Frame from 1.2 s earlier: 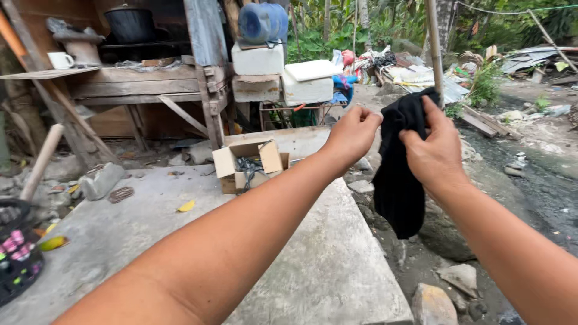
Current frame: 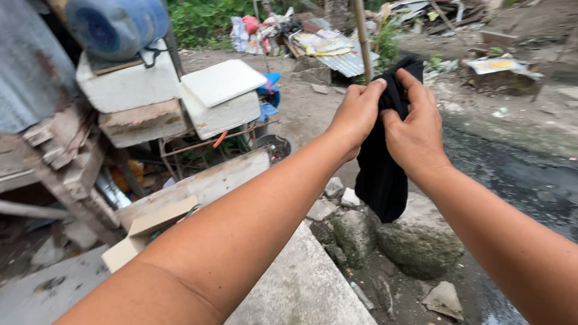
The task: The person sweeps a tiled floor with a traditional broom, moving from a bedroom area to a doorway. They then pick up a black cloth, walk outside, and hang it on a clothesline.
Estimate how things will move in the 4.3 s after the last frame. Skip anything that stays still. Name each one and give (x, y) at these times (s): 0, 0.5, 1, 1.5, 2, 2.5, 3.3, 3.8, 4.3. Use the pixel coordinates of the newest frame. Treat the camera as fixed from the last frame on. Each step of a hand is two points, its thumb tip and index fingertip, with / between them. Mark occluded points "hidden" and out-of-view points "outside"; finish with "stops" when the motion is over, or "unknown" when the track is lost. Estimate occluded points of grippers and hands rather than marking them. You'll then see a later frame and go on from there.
black cloth: (384, 149) (426, 83) (475, 50) outside outside outside outside outside hidden
left hand: (384, 81)/(381, 94) (437, 18)/(423, 25) outside outside outside outside outside outside unknown
right hand: (390, 111)/(404, 74) (438, 39)/outside outside outside outside outside outside outside unknown

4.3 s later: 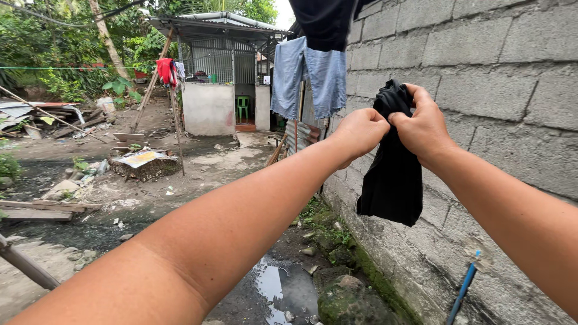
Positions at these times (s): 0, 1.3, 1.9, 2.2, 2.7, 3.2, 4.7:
black cloth: (392, 158) (422, 91) (419, 71) (414, 51) (387, 62) (384, 63) (414, 22)
black shorts with white stripes: (325, 20) (325, 20) (325, 20) (325, 20) outside (278, 2) (288, 15)
left hand: (386, 127)/(384, 129) (397, 68)/(397, 58) (361, 47)/(372, 38) (332, 35)/(349, 21) (323, 42)/(331, 37) (304, 49)/(305, 25) (347, 3)/outside
right hand: (392, 115)/(403, 86) (424, 48)/(435, 16) (420, 28)/outside (411, 7)/outside (385, 19)/outside (381, 22)/outside outside

